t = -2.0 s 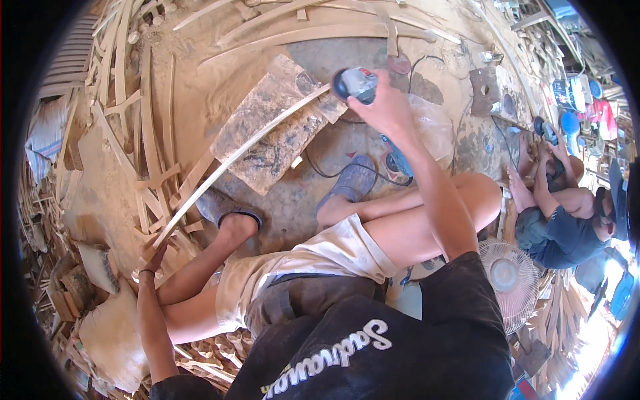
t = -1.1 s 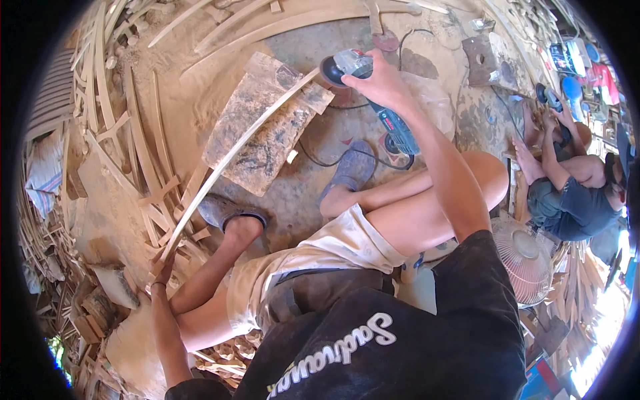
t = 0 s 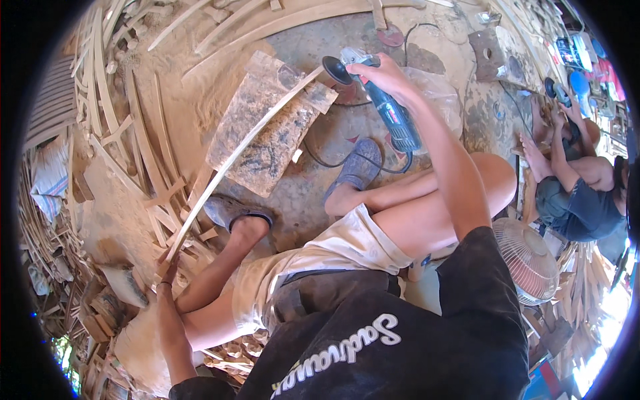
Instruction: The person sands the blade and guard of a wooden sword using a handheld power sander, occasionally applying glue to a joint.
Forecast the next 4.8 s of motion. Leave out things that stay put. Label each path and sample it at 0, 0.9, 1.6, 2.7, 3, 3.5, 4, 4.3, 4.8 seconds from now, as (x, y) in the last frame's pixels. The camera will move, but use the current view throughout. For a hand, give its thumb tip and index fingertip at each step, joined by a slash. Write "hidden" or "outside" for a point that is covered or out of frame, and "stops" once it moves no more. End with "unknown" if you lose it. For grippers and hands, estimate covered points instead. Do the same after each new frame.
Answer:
wooden sword with crossguard: (226, 167) (244, 161) (248, 155) (256, 151) (253, 151) (251, 153) (234, 171) (231, 175) (236, 172)
blue handheld power sander: (384, 103) (409, 113) (353, 134) (362, 104) (367, 101) (378, 102) (390, 104) (355, 112) (366, 102)
left hand: (178, 255)/(174, 246) (228, 213)/(204, 191) (244, 200)/(230, 191) (245, 201)/(233, 192) (243, 202)/(231, 193) (248, 198)/(240, 191) (222, 201)/(215, 194) (218, 204)/(211, 197) (219, 203)/(212, 199)
right hand: (350, 70)/(367, 71) (406, 64)/(402, 81) (359, 75)/(340, 90) (353, 51)/(345, 73) (348, 48)/(346, 70) (364, 53)/(360, 67) (357, 81)/(376, 45) (316, 99)/(327, 64) (328, 85)/(342, 53)

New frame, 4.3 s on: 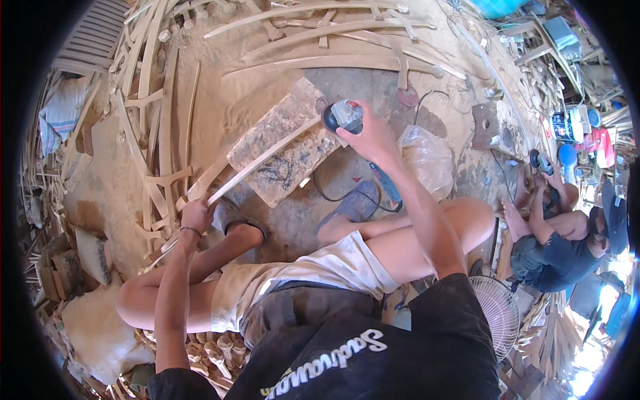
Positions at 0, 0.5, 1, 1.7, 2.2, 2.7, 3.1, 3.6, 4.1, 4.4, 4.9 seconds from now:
blue handheld power sander: (368, 150) (378, 144) (370, 144) (381, 144) (358, 149) (372, 145) (377, 150) (379, 149) (365, 150) (383, 150) (381, 149)
right hand: (340, 131)/(355, 105) (352, 122)/(369, 99) (346, 129)/(362, 102) (355, 120)/(376, 99) (335, 142)/(350, 114) (346, 131)/(365, 107) (350, 127)/(369, 103) (354, 124)/(374, 101) (340, 137)/(359, 112) (360, 125)/(380, 104) (357, 123)/(379, 106)

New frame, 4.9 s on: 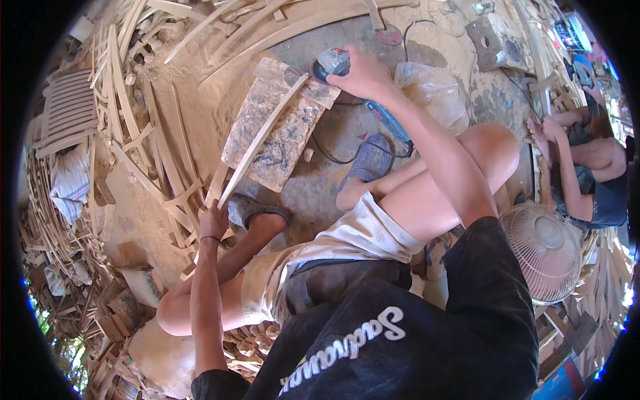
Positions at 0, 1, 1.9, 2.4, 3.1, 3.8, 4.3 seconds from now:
wooden sword with crossguard: (240, 171) (246, 169) (286, 163) stops
blue handheld power sander: (368, 97) (386, 98) (375, 137) (369, 134) (334, 173) (373, 137) (369, 139)
left hand: (226, 207)/(219, 203) (242, 212)/(239, 213) (270, 204)/(261, 195) (270, 203)/(258, 195) stops
right hand: (330, 79)/(349, 53) (359, 58)/(371, 66) (388, 86)/(374, 105) (380, 82)/(365, 100) (355, 122)/(335, 140) (374, 82)/(363, 103) (378, 89)/(364, 108)

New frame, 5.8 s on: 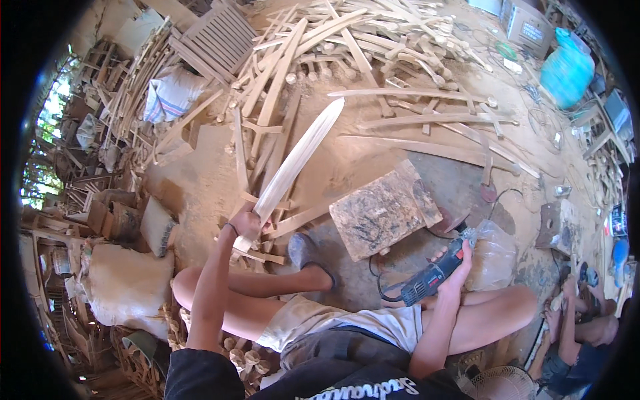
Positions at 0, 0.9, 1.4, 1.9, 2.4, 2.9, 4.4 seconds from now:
wooden sword with crossguard: (278, 186) (334, 229) (338, 229) (341, 218) (332, 213) stops
blue handheld power sander: (440, 270) (425, 255) (462, 253) (433, 246) (459, 248) (453, 250) (426, 245)
left hand: (267, 221)/(269, 216) (310, 239)/(308, 228) (311, 238)/(306, 229) (314, 226)/(308, 217) (308, 218)/(305, 208) stops
right hand: (470, 241)/(455, 245) (410, 243)/(429, 219) (454, 228)/(475, 213) (423, 239)/(442, 216) (448, 231)/(470, 216) (445, 230)/(465, 219) (417, 241)/(435, 223)

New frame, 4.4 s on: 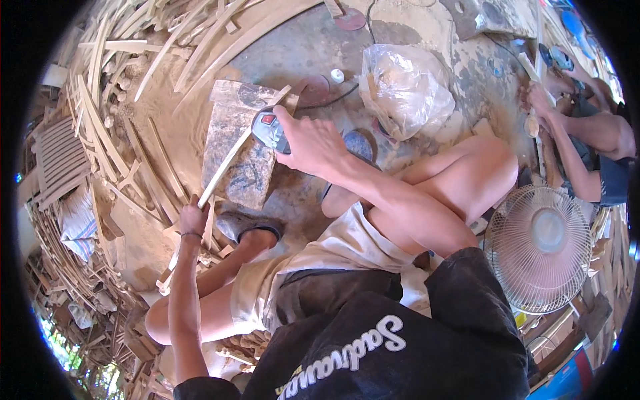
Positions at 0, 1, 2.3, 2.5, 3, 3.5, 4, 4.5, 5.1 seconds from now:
wooden sword with crossguard: (217, 177) (230, 183) (252, 168) (251, 167) (176, 172) (65, 284) (74, 270) (76, 266) (84, 286)
blue handheld power sander: (295, 145) (355, 103) (327, 109) (329, 107) (314, 98) (306, 104) (305, 106) (305, 109) (305, 102)
left hand: (208, 202)/(198, 201) (233, 220)/(230, 222) (251, 203)/(247, 192) (252, 204)/(250, 195) (189, 206)/(193, 203) (97, 262)/(103, 264) (108, 256)/(113, 255) (108, 250)/(110, 251) (125, 292)/(118, 268)
right hand: (282, 151)/(285, 115) (323, 74)/(352, 56) (299, 59)/(303, 81) (304, 58)/(306, 78) (300, 40)/(295, 63) (280, 35)/(278, 62) (274, 42)/(272, 70) (271, 43)/(276, 77) (277, 46)/(277, 73)

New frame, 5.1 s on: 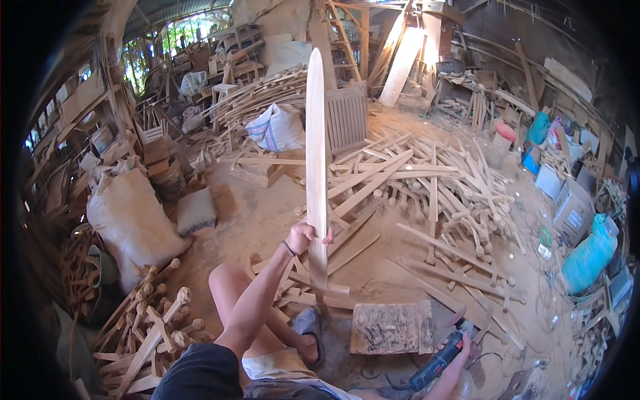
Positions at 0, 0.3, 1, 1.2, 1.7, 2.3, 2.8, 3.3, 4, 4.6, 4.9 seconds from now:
wooden sword with crossguard: (317, 185) (322, 186) (327, 197) (314, 202) (346, 242) (387, 309) (387, 307) (391, 301) stops
blue handheld power sander: (443, 358) (440, 356) (444, 360) (442, 357) (452, 370) (435, 377) (427, 378) (428, 376) (392, 360) stops
left hand: (309, 238)/(328, 236) (316, 232)/(332, 226) (325, 237)/(337, 239) (318, 228)/(325, 239) (353, 211)/(352, 223) (390, 320)/(396, 300) (377, 339)/(395, 317) (395, 338)/(405, 315) (393, 330)/(402, 313) stops
right hand: (470, 333)/(454, 339) (468, 330)/(453, 336) (471, 335)/(457, 338) (467, 332)/(453, 335) (480, 346)/(467, 348) (446, 358)/(468, 353) (428, 365)/(458, 360) (429, 360)/(457, 356) (382, 358)/(406, 342) (377, 360)/(401, 342) (377, 360)/(400, 341)

